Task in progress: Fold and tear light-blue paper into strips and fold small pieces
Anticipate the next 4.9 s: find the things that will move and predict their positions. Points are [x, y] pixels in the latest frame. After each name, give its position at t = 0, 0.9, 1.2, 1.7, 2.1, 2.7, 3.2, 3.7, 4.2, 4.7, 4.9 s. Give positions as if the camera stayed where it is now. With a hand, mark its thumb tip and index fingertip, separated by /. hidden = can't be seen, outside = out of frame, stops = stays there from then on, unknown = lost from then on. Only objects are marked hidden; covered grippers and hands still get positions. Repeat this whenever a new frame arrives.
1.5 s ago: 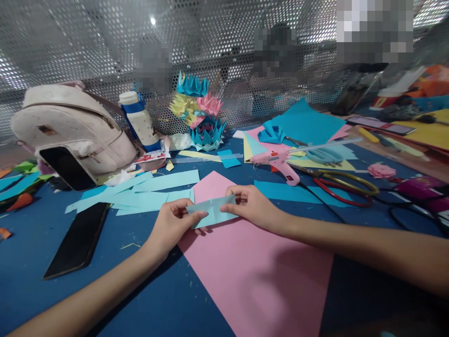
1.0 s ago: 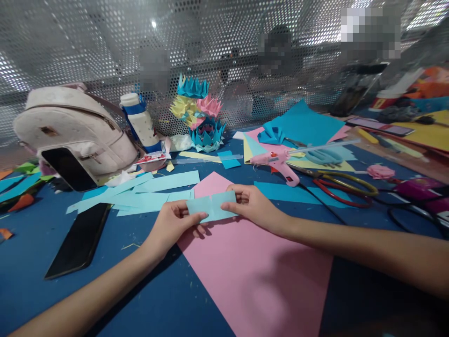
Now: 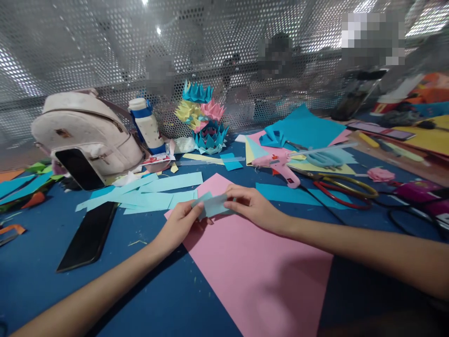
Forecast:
light-blue paper piece (torn into small squares): [211, 205] [204, 208] [201, 209] [201, 205] stops
light-blue paper strip: [224, 213] [224, 213] [230, 206] [239, 220] [225, 227] [214, 217] [216, 222] [214, 212] stops
left hand: [208, 201]/[213, 218] [198, 204]/[207, 204] [194, 198]/[207, 192] [212, 209]/[223, 208] [221, 212]/[223, 207] [219, 212]/[214, 189] [222, 219]/[217, 197] [219, 214]/[209, 211] [219, 215]/[210, 212] [216, 210]/[207, 211] [215, 210]/[206, 213]
right hand: [223, 203]/[218, 204] [223, 218]/[216, 196] [232, 214]/[218, 192] [230, 205]/[218, 192] [225, 199]/[224, 199] [224, 230]/[219, 225] [219, 217]/[223, 214] [219, 218]/[223, 208] [219, 220]/[223, 207] [219, 208]/[227, 210] [219, 205]/[224, 210]

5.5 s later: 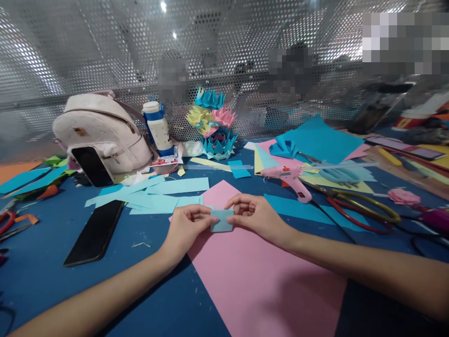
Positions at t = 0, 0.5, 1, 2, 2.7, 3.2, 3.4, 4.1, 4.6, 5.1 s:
light-blue paper strip: [222, 220] [222, 221] [224, 223] [222, 220] [225, 225] [223, 228] [225, 231] [222, 229] [227, 248] [229, 246]
left hand: [220, 220]/[214, 215] [220, 218]/[215, 216] [220, 219]/[215, 218] [218, 216]/[214, 216] [220, 222]/[215, 221] [220, 226]/[216, 225] [220, 225]/[217, 225] [219, 219]/[211, 221] [227, 231]/[226, 230] [228, 237]/[226, 233]
right hand: [227, 220]/[225, 209] [226, 218]/[224, 208] [230, 209]/[232, 215] [225, 226]/[235, 234] [225, 221]/[237, 227] [227, 220]/[236, 226] [230, 212]/[239, 229] [232, 225]/[229, 226] [227, 242]/[230, 246] [227, 236]/[231, 239]

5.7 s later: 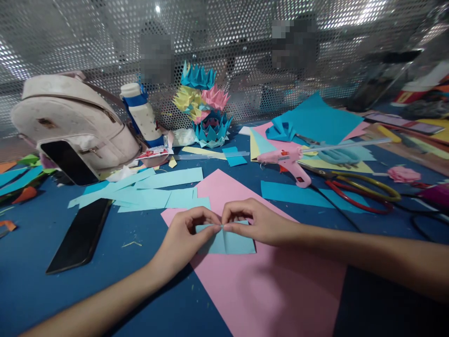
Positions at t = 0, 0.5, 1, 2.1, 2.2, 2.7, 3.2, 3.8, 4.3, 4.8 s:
light-blue paper strip: [224, 240] [225, 240] [224, 240] [226, 239] [226, 239] [220, 217] [221, 231] [211, 227] [216, 227] [217, 214]
left hand: [221, 226]/[222, 228] [222, 226]/[223, 227] [220, 224]/[223, 228] [222, 229]/[215, 240] [222, 228]/[215, 241] [217, 208]/[213, 220] [226, 218]/[229, 227] [215, 211]/[221, 213] [221, 216]/[222, 205] [215, 212]/[209, 209]
right hand: [224, 229]/[227, 231] [223, 229]/[228, 232] [223, 229]/[226, 231] [223, 224]/[226, 230] [223, 225]/[226, 230] [224, 214]/[226, 207] [231, 222]/[223, 221] [230, 217]/[207, 217] [227, 212]/[215, 211] [220, 220]/[227, 212]

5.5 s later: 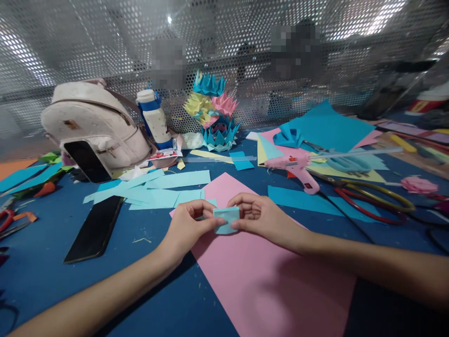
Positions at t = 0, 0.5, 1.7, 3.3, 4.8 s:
left hand: [230, 220]/[219, 215] [228, 219]/[217, 216] [223, 219]/[220, 220] [220, 212]/[213, 213] [222, 218]/[216, 216]
right hand: [229, 228]/[228, 210] [229, 223]/[235, 216] [232, 206]/[240, 218] [230, 216]/[243, 227] unknown

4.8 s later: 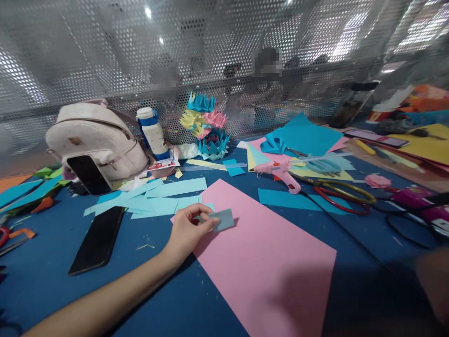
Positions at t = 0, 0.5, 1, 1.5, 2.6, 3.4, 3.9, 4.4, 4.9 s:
light-blue paper strip: [222, 220] [220, 221] [217, 216] [218, 218] [224, 228] [225, 228] [225, 229] [222, 228] [223, 222]

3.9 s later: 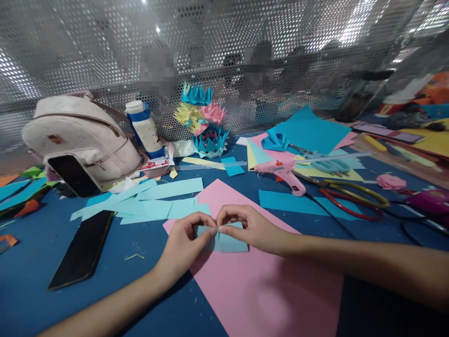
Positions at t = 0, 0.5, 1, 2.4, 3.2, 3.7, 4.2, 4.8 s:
light-blue paper strip: [221, 239] [218, 239] [218, 231] [212, 215] [214, 221] [216, 230] [215, 229] [217, 216]
left hand: [216, 227]/[217, 229] [216, 228]/[210, 232] [217, 230]/[212, 225] [212, 219]/[205, 224] [206, 216]/[209, 237] [197, 207]/[203, 208] [199, 216]/[196, 216] [199, 220]/[200, 209]
right hand: [219, 229]/[220, 231] [218, 224]/[227, 228] [219, 219]/[225, 221] [222, 210]/[229, 215] [222, 216]/[223, 221] [218, 225]/[224, 225] [219, 225]/[221, 222] [222, 216]/[221, 204]

